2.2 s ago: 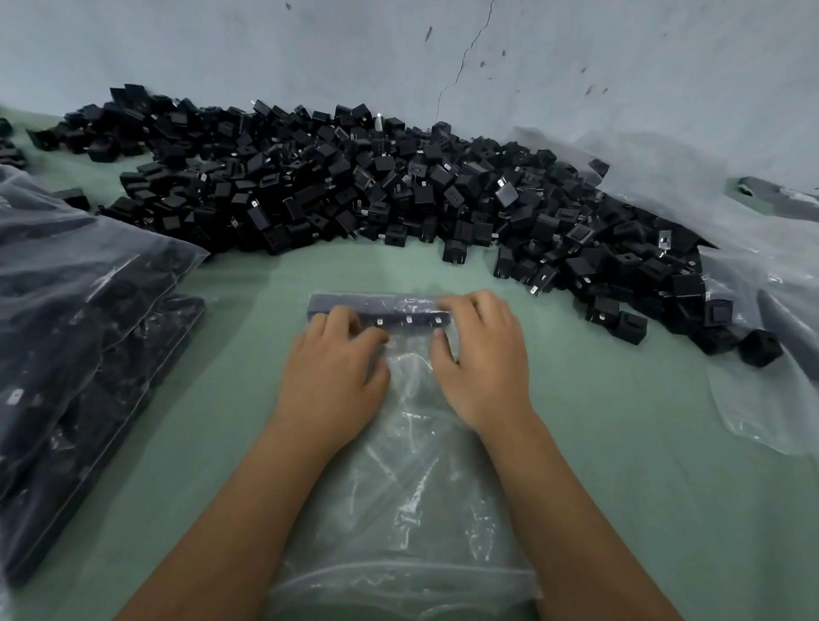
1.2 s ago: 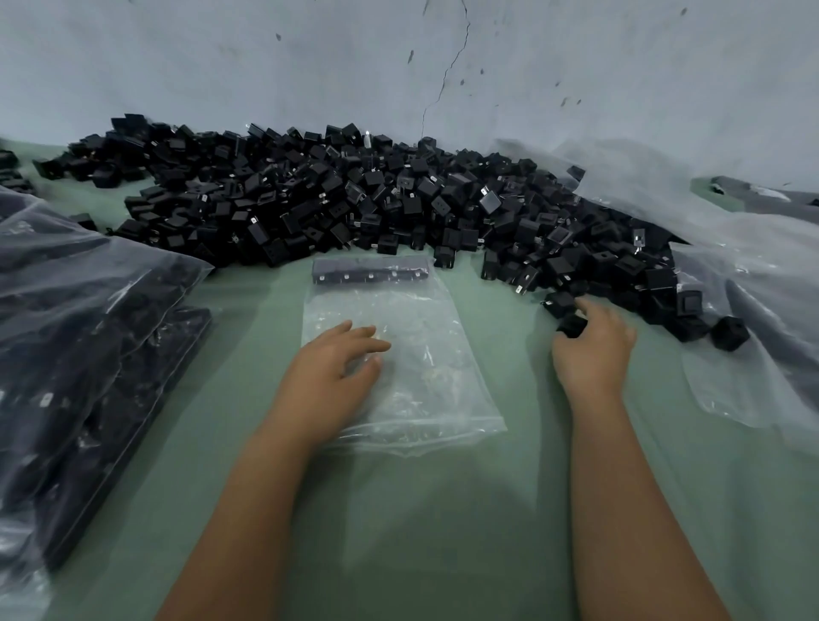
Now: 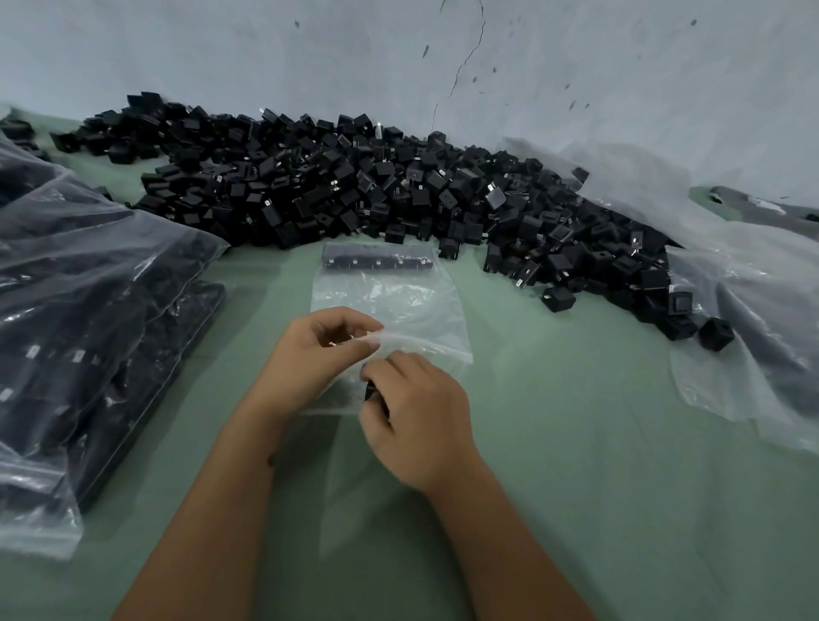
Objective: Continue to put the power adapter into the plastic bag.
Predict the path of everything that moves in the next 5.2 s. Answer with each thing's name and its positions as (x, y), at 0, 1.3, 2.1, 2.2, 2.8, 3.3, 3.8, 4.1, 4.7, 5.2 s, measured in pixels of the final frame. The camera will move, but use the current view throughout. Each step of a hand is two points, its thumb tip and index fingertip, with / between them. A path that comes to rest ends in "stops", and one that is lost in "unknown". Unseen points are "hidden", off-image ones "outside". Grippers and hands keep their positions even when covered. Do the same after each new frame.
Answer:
clear zip plastic bag: (388, 320) (392, 332) (398, 330) (396, 330) (398, 337) (401, 334) (399, 330) (395, 330) (393, 316) (398, 326)
black power adapter: (372, 392) (342, 327) (336, 280) stops
black power adapter: (558, 298) (558, 298) (558, 298) (558, 298) (528, 296) (510, 295) (536, 296) (496, 307) (382, 338) (390, 334)
left hand: (381, 343)/(384, 332) (297, 320)/(292, 296) (323, 326)/(340, 309) (321, 329)/(340, 313) (321, 337)/(342, 326) (336, 323)/(355, 315) (423, 408)/(434, 366) (418, 378)/(424, 378) (373, 348)/(388, 342) (380, 319)/(397, 313)
right hand: (376, 388)/(369, 378) (350, 373)/(341, 346) (338, 310)/(329, 290) (339, 323)/(334, 313) (548, 262)/(538, 277) (515, 305)/(512, 280) (520, 304)/(522, 276) (537, 314)/(551, 274) (380, 375)/(361, 343) (374, 389)/(370, 356)

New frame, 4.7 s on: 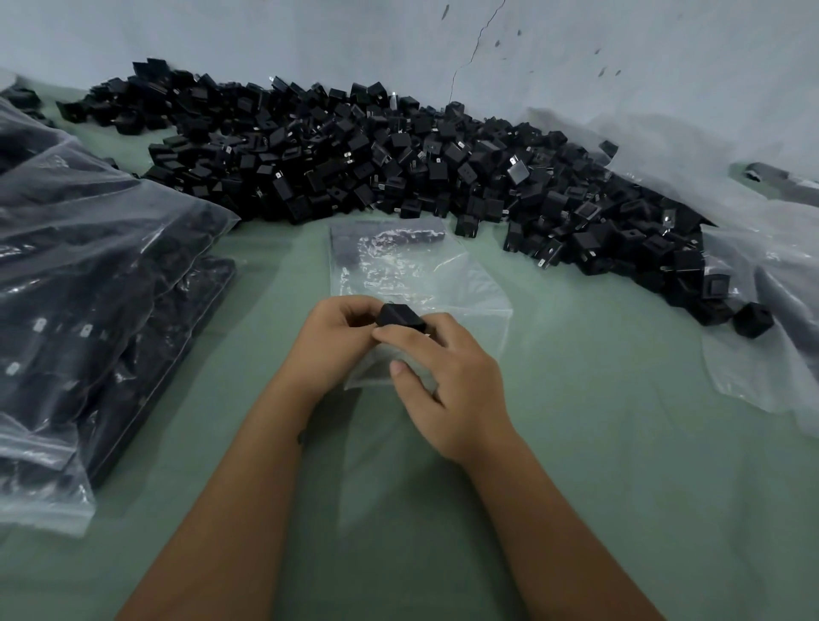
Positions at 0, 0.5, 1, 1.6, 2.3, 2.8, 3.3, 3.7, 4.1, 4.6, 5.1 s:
clear zip plastic bag: (409, 294) (416, 305) (421, 308) (417, 311) (414, 307) (409, 315) (412, 318) (412, 317) (414, 311) (410, 297) (412, 299)
black power adapter: (401, 318) (407, 314) (396, 288) (368, 257) stops
black power adapter: hidden hidden hidden hidden hidden hidden (537, 251) (549, 266) (581, 278) (405, 333) (407, 340)
left hand: (389, 328)/(405, 322) (399, 296)/(417, 291) (332, 296)/(337, 281) (328, 305)/(333, 277) (370, 296)/(385, 268) (376, 322)/(392, 302) (378, 319)/(393, 303) (379, 317)/(395, 304) (391, 307)/(403, 297) (395, 344)/(409, 330) (404, 311)/(401, 300)
right hand: (398, 355)/(378, 322) (390, 370)/(385, 336) (380, 327)/(383, 304) (360, 290)/(359, 265) (356, 338)/(354, 312) (553, 213)/(544, 196) (526, 263)/(533, 226) (532, 267)/(534, 265) (566, 280)/(573, 281) (394, 343)/(406, 314) (395, 342)/(420, 327)

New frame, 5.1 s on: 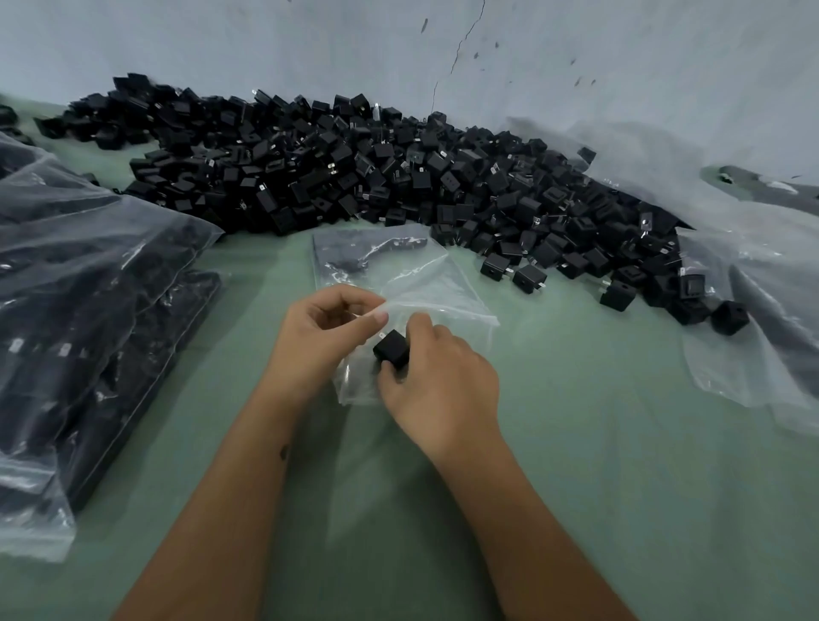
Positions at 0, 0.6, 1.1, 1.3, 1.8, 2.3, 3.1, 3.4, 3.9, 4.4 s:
black power adapter: (393, 348) (403, 325) (405, 316) (407, 317) (394, 274) (372, 261) stops
left hand: (389, 319)/(385, 309) (333, 290)/(367, 304) (307, 296)/(329, 290) (311, 303)/(327, 287) (314, 315)/(325, 289) (311, 314)/(322, 288) (309, 315)/(322, 290) (309, 315)/(324, 290) (291, 312)/(315, 295) (347, 312)/(368, 309)
right hand: (382, 351)/(405, 335) (385, 366)/(382, 324) (389, 360)/(386, 310) (393, 360)/(381, 327) (370, 307)/(383, 278) (354, 305)/(362, 266) (352, 296)/(368, 263) (353, 299)/(361, 275) (368, 377)/(372, 385) (498, 296)/(506, 263)

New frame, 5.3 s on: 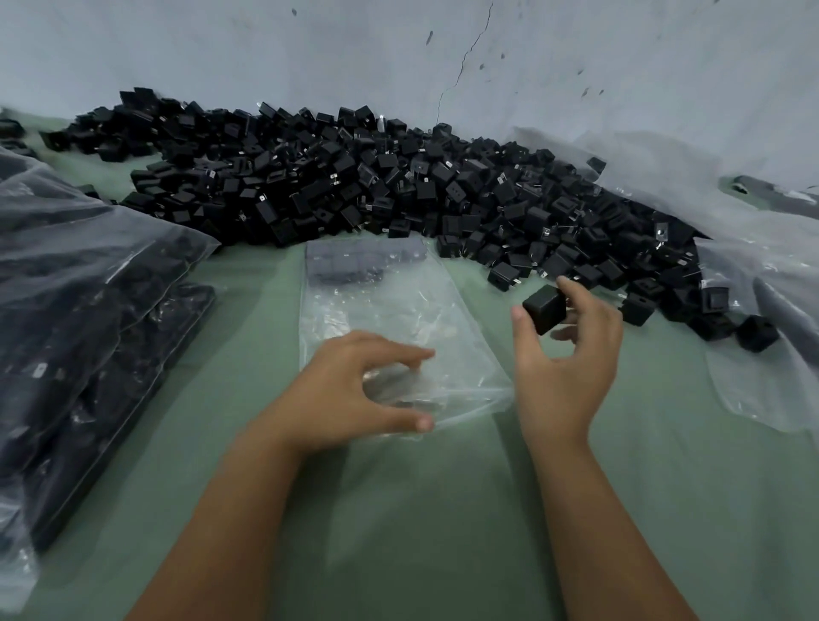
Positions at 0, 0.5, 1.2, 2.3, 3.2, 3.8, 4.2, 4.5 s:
black power adapter: (545, 309) (391, 384) (395, 390) hidden (403, 293) (400, 274) (393, 265) (389, 264)
left hand: (432, 422)/(437, 352) (374, 337)/(378, 339) (375, 323)/(376, 324) (312, 299)/(336, 308) (295, 332)/(310, 308) (300, 337)/(321, 310) stops
right hand: (520, 307)/(561, 275) (403, 362)/(390, 349) (373, 393)/(381, 369) (390, 368)/(368, 336) (382, 323)/(391, 294) (375, 310)/(389, 267) (374, 302)/(394, 267) (370, 305)/(387, 284)

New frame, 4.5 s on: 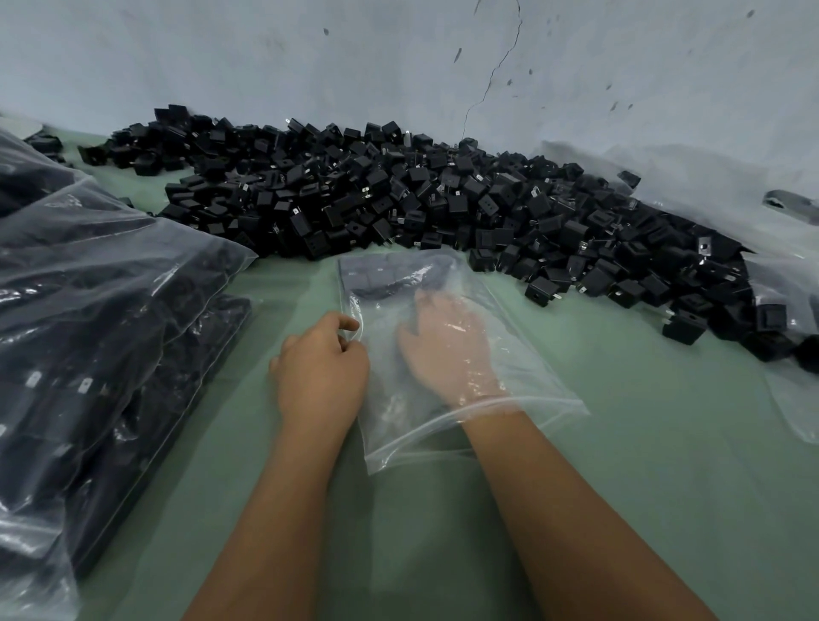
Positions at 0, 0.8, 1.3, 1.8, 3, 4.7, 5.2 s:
black power adapter: (683, 327) (645, 327) (621, 327) (617, 335) (432, 388) (451, 278) (455, 280)
left hand: (341, 350)/(360, 323) (331, 350)/(358, 333) (328, 347)/(355, 331) (467, 389)/(470, 371) (435, 348)/(429, 354) (335, 345)/(357, 325) (378, 344)/(396, 322)
right hand: (408, 319)/(423, 298) (615, 283)/(601, 289) (604, 328)/(612, 301) (601, 331)/(632, 335) (418, 415)/(425, 415) (429, 305)/(439, 304) (387, 403)/(391, 397)

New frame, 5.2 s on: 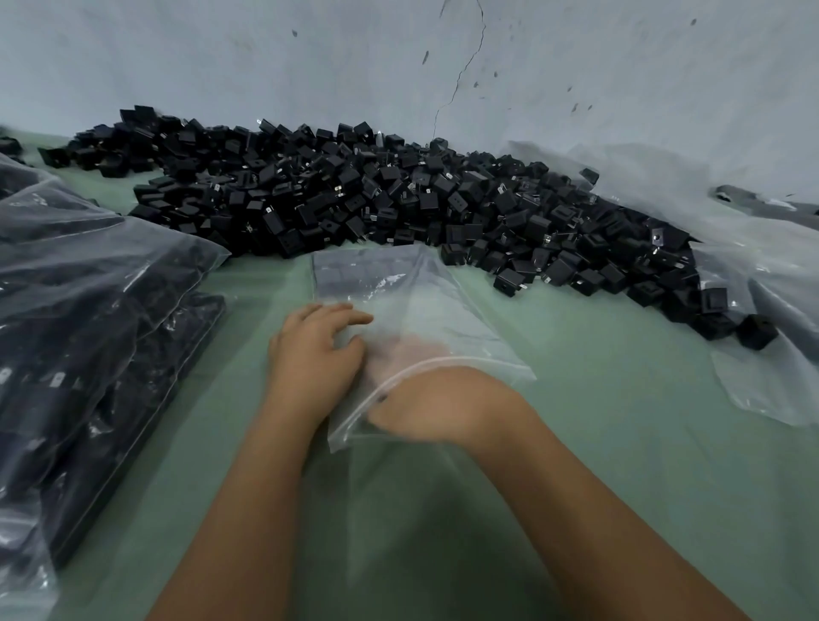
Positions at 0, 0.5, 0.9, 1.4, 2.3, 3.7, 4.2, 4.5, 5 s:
black power adapter: (508, 282) (508, 282) (506, 287) (515, 290) (388, 382) (370, 360) (360, 359) (351, 351) (339, 328)
left hand: (353, 335)/(370, 314) (355, 342)/(370, 325) (356, 341)/(369, 323) (361, 331)/(378, 317) (388, 383)/(408, 370) (246, 291)/(247, 264) (298, 337)/(289, 297) (296, 339)/(294, 298) (303, 331)/(298, 296)
right hand: (362, 390)/(366, 386) (516, 261)/(504, 243) (501, 297)/(494, 268) (507, 293)/(526, 278) (384, 398)/(400, 355) (401, 398)/(402, 412) (395, 410)/(392, 411) (370, 407)/(353, 355) (342, 379)/(331, 351)

